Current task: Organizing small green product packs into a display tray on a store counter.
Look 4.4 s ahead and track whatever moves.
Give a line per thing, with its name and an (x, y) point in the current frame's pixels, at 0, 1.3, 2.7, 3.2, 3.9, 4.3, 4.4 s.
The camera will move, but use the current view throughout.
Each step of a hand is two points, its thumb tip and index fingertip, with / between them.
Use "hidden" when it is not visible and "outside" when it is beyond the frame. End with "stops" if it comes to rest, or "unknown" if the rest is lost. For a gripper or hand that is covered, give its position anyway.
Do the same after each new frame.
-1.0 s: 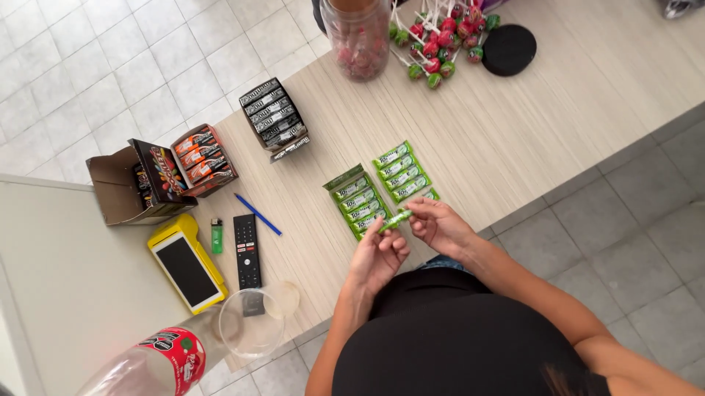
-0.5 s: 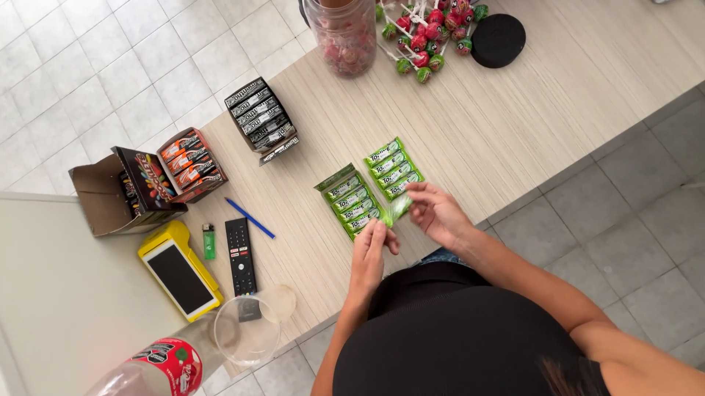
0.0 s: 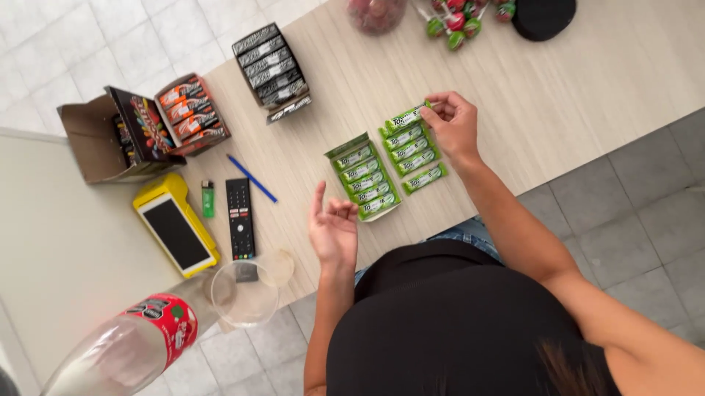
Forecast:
green gum pack: hidden hidden hidden (438, 134) (405, 136) stops
left hand: (312, 200)/(322, 183) (310, 217)/(334, 199) (360, 175)/(359, 172) (301, 190)/(290, 177) (355, 187)/(357, 179) (358, 196)/(354, 179) (359, 195)/(354, 178)
right hand: (420, 108)/(427, 97) (455, 180)/(460, 172) (402, 170)/(405, 149) (443, 138)/(450, 126) (420, 132)/(423, 118) stops

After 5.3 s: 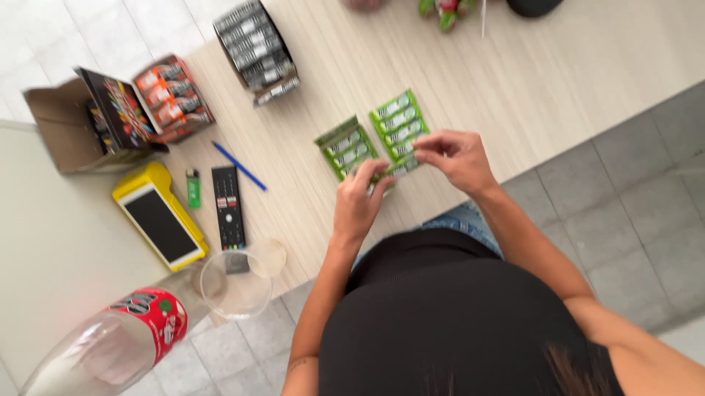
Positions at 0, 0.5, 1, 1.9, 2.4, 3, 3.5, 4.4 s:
green gum pack: (400, 167) (489, 114) (392, 153) (409, 180) (414, 165) (411, 142) (411, 142) hidden
left hand: (398, 178)/(388, 164) (351, 181)/(349, 173) (347, 186)/(346, 181) (351, 179)/(352, 175) (363, 184)/(365, 179) (384, 188)/(382, 175) (370, 187)/(359, 164) (396, 171)/(369, 180)
right hand: (410, 155)/(411, 142) (499, 116)/(500, 111) (416, 141)/(411, 134) (422, 160)/(424, 152) (419, 158)/(421, 145) (395, 176)/(390, 167) (398, 175)/(393, 162) (404, 158)/(398, 136)

